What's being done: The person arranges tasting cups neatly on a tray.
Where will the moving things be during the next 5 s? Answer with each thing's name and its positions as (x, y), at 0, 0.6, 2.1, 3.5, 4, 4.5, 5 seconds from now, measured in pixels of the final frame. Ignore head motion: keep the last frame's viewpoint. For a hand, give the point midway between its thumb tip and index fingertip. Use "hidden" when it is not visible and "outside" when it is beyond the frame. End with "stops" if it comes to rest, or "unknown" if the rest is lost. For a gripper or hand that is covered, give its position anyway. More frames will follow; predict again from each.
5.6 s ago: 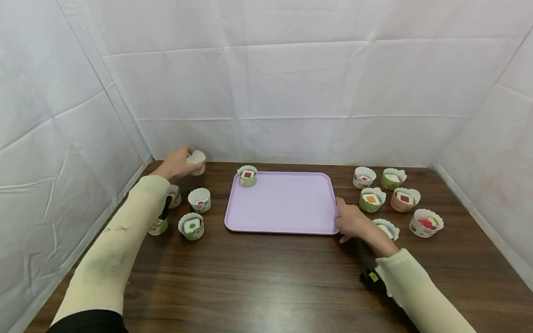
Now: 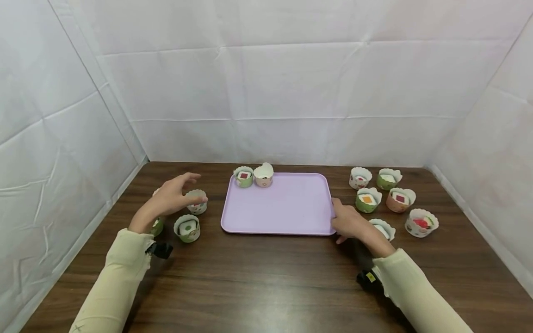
white patterned paper cup: (197, 202) (197, 202) (195, 201) (203, 188) (216, 185) (237, 172) (267, 169)
left hand: (208, 186) (207, 189) (204, 195) (212, 182) (224, 179) (245, 168) (274, 167)

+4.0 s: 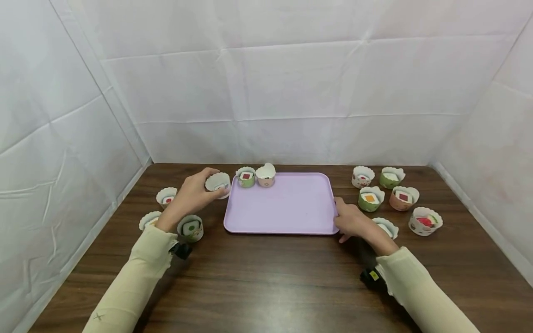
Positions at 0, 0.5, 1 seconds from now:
white patterned paper cup: (218, 185) (239, 172) (269, 169)
left hand: (226, 179) (247, 168) (275, 167)

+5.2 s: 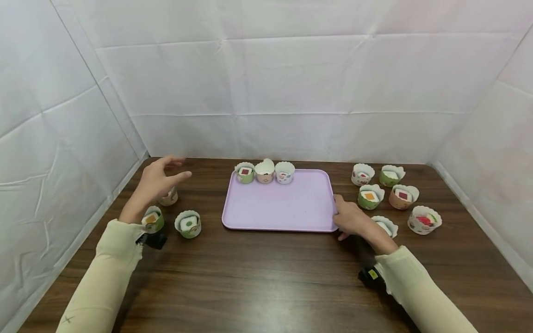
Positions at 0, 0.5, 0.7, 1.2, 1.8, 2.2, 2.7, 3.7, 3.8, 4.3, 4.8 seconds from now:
peach paper cup with red-centered sushi: (167, 195) (167, 195) (167, 195) (166, 193) (167, 193) (167, 193) (171, 192) (192, 182) (195, 182) (202, 180) (220, 170)
left hand: (194, 166) (179, 175) (176, 180) (177, 189) (174, 188) (175, 188) (180, 186) (202, 179) (204, 179) (212, 176) (230, 168)

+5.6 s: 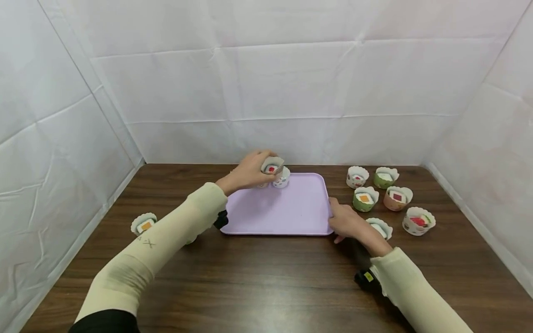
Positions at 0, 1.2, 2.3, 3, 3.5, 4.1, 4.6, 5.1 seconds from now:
peach paper cup with red-centered sushi: (272, 169) (302, 177) stops
left hand: (280, 167) (306, 174) (306, 173) (314, 170) (298, 172) (248, 169) (217, 190) (202, 203)

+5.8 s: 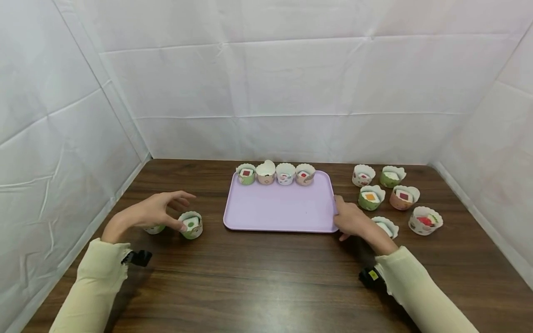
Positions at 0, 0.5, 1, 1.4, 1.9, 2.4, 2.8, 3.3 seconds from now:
green paper cup with green-centered sushi: (190, 225) (191, 224) (191, 223) (191, 224) (194, 218) (203, 204) (214, 196) (231, 184)
left hand: (197, 211) (198, 218) (200, 223) (201, 222) (204, 215) (213, 201) (224, 193) (238, 182)

